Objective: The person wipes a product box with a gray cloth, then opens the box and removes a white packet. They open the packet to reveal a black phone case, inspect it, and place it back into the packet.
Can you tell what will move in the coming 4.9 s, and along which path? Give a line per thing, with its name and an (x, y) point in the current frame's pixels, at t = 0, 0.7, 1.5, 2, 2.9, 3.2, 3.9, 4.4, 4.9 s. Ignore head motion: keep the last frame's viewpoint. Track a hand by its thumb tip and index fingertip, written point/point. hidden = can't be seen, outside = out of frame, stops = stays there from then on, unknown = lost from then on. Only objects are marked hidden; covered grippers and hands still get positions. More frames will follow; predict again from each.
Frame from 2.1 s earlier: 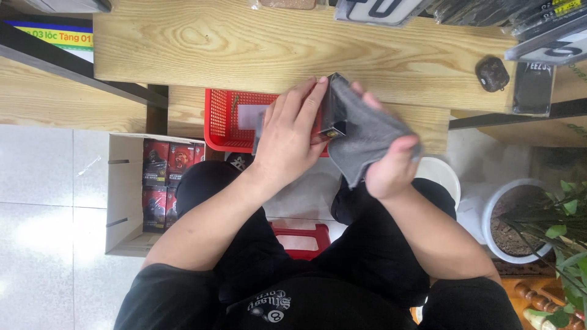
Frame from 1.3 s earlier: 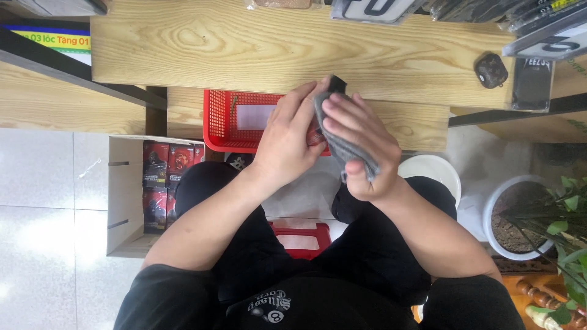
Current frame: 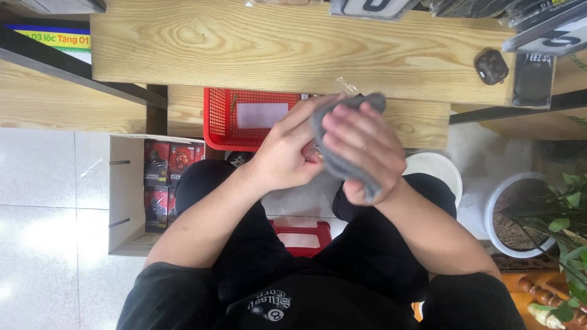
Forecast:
gray cleaning cloth: (347, 145) (357, 144) (345, 157) (378, 102) (431, 71) (428, 76) (432, 75) (433, 70) (437, 71)
red and black gorilla product box: (321, 138) (328, 137) (318, 136) (312, 98) (291, 98) (292, 100) (301, 102) (306, 118) (314, 127)
left hand: (342, 145)/(348, 109) (331, 141)/(344, 100) (339, 149)/(351, 111) (310, 126)/(309, 71) (300, 111)/(284, 52) (303, 110)/(290, 54) (309, 118)/(301, 58) (316, 129)/(308, 62) (316, 145)/(323, 108)
right hand: (352, 195)/(320, 137) (374, 194)/(335, 131) (336, 202)/(312, 147) (422, 59)/(414, 67) (465, 53)/(459, 53) (449, 57)/(452, 44) (450, 68)/(445, 58) (400, 68)/(411, 41) (338, 128)/(362, 70)

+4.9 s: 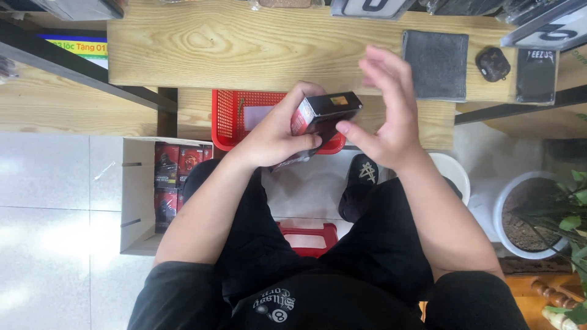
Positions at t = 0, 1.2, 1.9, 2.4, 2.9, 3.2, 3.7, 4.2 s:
red and black gorilla product box: (316, 121) (306, 107) (320, 109) (321, 109) (324, 106) (316, 101) (307, 116) (332, 87)
left hand: (319, 139)/(325, 103) (327, 125)/(325, 75) (328, 143)/(326, 70) (334, 141)/(329, 83) (339, 134)/(327, 73) (318, 122)/(308, 57) (340, 123)/(276, 97) (350, 130)/(285, 64)
right hand: (339, 120)/(360, 63) (349, 110)/(353, 90) (375, 89)/(367, 76) (345, 114)/(362, 72) (379, 92)/(370, 83) (346, 120)/(342, 113) (337, 158)/(351, 151) (354, 114)/(378, 105)

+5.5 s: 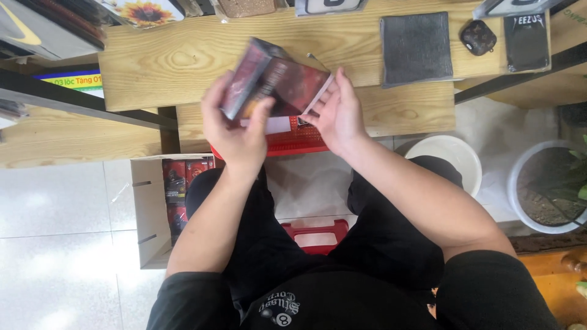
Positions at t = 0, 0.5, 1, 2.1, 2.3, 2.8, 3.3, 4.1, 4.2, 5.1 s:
red and black gorilla product box: (275, 82) (237, 67) (214, 70) (209, 68) (207, 65) stops
stack of white packets: hidden (332, 72) (357, 59) (338, 81) (339, 78) (333, 79) (304, 69) (297, 47) (300, 49) (301, 61)
left hand: (270, 94)/(225, 73) (201, 73)/(191, 67) (193, 103)/(191, 111) (209, 92)/(210, 109) (212, 94)/(208, 108) (275, 115)/(251, 83) (312, 80)/(303, 64) (304, 59)/(291, 33) (307, 62)/(292, 35) (292, 74)/(285, 66)
right hand: (338, 66)/(315, 75) (343, 60)/(344, 53) (383, 42)/(388, 38) (359, 62)/(360, 53) (360, 60)/(361, 50) (346, 59)/(352, 52) (306, 66)/(318, 27) (304, 61)/(305, 42) (308, 64)/(308, 47) (315, 76)/(313, 65)

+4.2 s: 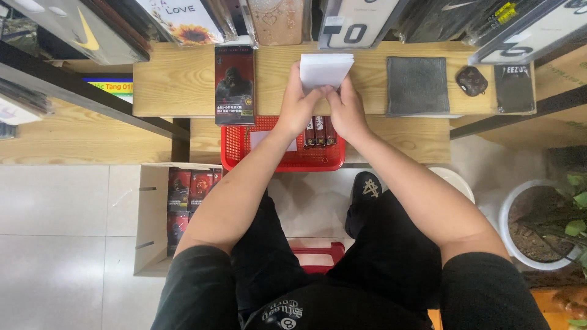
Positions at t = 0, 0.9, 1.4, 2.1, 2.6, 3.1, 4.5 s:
stack of white packets: (325, 73) (325, 82) (326, 85) (319, 86) (318, 83) stops
left hand: (327, 86)/(316, 62) (313, 95)/(307, 87) (311, 96)/(312, 80) (309, 97)/(305, 89) (310, 100)/(303, 90) (311, 99)/(302, 92) (285, 118)/(340, 130)
right hand: (327, 88)/(329, 73) (333, 98)/(331, 89) (332, 97)/(329, 85) (329, 103)/(328, 99) (326, 93)/(333, 86) (322, 100)/(343, 84) (305, 189)/(312, 201)

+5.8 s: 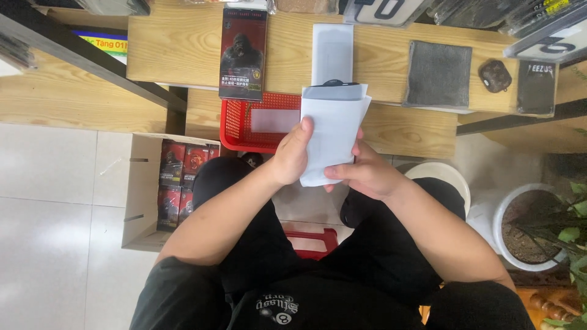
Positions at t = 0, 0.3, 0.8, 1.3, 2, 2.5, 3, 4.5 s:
single white packet: (332, 136) (328, 137) (337, 151) (358, 173) (357, 175) (358, 168) (365, 150) (347, 192)
black phone-shaped protector: (334, 83) (335, 84) (358, 102) (386, 124) (388, 121) (385, 119) (409, 106) (369, 160)
left hand: (312, 117)/(364, 133) (313, 123)/(357, 136) (330, 127)/(367, 131) (357, 145)/(386, 146) (360, 146)/(388, 156) (366, 142)/(377, 129) (341, 175)/(358, 152) (347, 132)/(390, 156)
right hand: (321, 171)/(317, 159) (326, 174)/(317, 164) (389, 115)/(377, 102) (393, 116)/(394, 121) (401, 104)/(400, 108) (402, 100)/(402, 104) (438, 93)/(441, 97) (418, 92)/(375, 111)

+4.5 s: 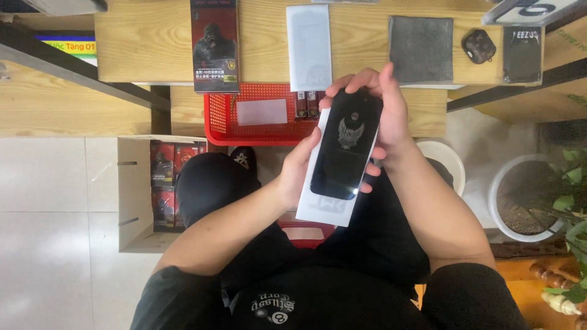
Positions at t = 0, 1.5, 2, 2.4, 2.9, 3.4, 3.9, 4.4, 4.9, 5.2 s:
single white packet: (327, 179) (281, 152) (260, 142) (289, 159) (271, 146) (259, 139) (280, 154) (289, 161) (276, 146) (287, 154)
black phone-shaped protector: (347, 144) (293, 137) (267, 123) (303, 147) (280, 130) (268, 125) (290, 140) (303, 151) (282, 129) (294, 143)
left hand: (322, 116)/(368, 138) (265, 115)/(304, 113) (231, 101)/(285, 95) (284, 124)/(321, 125) (250, 107)/(290, 105) (235, 101)/(289, 104) (265, 114)/(303, 120) (284, 127)/(328, 132) (246, 107)/(303, 105) (268, 115)/(310, 111)
right hand: (391, 68)/(350, 92) (305, 176)/(284, 128) (298, 220)/(264, 187) (323, 140)/(315, 84) (290, 203)/(265, 156) (286, 225)/(255, 190) (307, 189)/(275, 155) (344, 143)/(314, 105) (286, 225)/(255, 190) (298, 198)/(268, 161)

